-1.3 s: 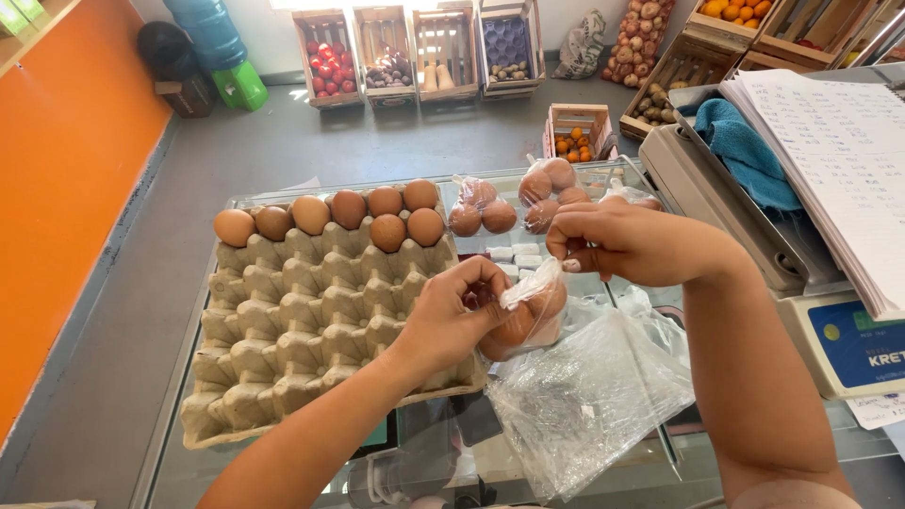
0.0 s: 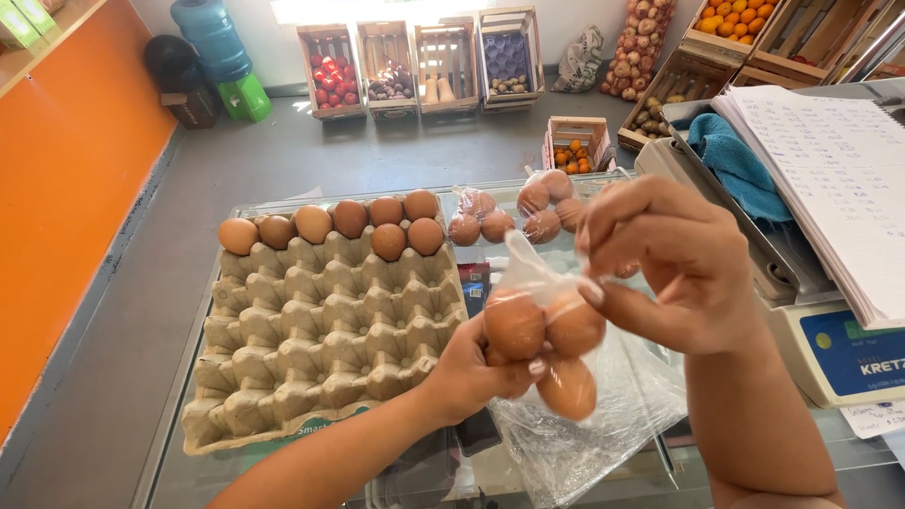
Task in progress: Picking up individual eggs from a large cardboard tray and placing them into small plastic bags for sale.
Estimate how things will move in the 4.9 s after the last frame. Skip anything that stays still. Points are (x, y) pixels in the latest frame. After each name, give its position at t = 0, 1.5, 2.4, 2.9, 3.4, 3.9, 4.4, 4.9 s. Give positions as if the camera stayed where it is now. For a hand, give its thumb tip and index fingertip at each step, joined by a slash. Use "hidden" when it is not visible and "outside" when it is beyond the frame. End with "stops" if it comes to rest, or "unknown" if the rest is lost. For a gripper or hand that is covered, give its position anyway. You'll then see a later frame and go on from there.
small clear plastic bag: (544, 318) (505, 399) (507, 367) (507, 362) (503, 378) (526, 375) (497, 365) (491, 373)
dark brown egg: (513, 324) (489, 365) (348, 244) stops
light brown egg: (574, 324) (536, 417) (520, 407) (517, 389) (508, 386) (494, 201) (308, 253) (308, 255)
light brown egg: (567, 387) (506, 483) (486, 461) (492, 457) (487, 457) (504, 455) (496, 441) (484, 461)
left hand: (542, 370)/(539, 336) (484, 407)/(510, 409) (480, 403)/(523, 418) (477, 386)/(521, 398) (479, 402)/(508, 409) (493, 394)/(530, 379) (492, 394)/(526, 388) (486, 389)/(516, 391)
right hand: (583, 287)/(586, 280) (509, 373)/(461, 342) (342, 262)/(334, 225) (492, 257)/(481, 253) (510, 394)/(463, 371) (476, 245)/(450, 185) (308, 266)/(284, 240) (471, 263)/(455, 268)

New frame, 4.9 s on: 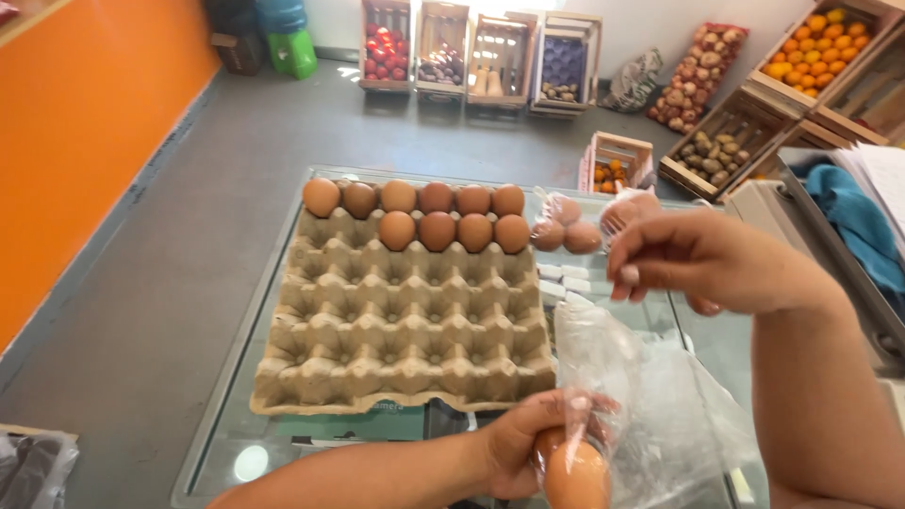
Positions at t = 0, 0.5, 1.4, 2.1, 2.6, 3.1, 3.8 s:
small clear plastic bag: (591, 389) (619, 420) (628, 412) (614, 403) (657, 401) (656, 422) (685, 388)
reddish brown egg: (553, 447) (557, 442) (593, 393) (609, 405) (599, 193) (348, 229) (371, 226)
light brown egg: (577, 478) (561, 495) (578, 455) (566, 452) (565, 444) (565, 458) (589, 420)
left hand: (588, 405)/(614, 413) (578, 401)/(604, 411) (558, 382)/(605, 395) (577, 389)/(593, 395) (556, 370)/(602, 405) (588, 426)/(603, 412) (589, 421)/(596, 375)
right hand: (623, 276)/(602, 278) (702, 426)/(669, 439) (641, 427)/(641, 444) (615, 418)/(605, 396) (591, 259)/(604, 160) (360, 235)/(334, 217) (780, 364)/(769, 355)

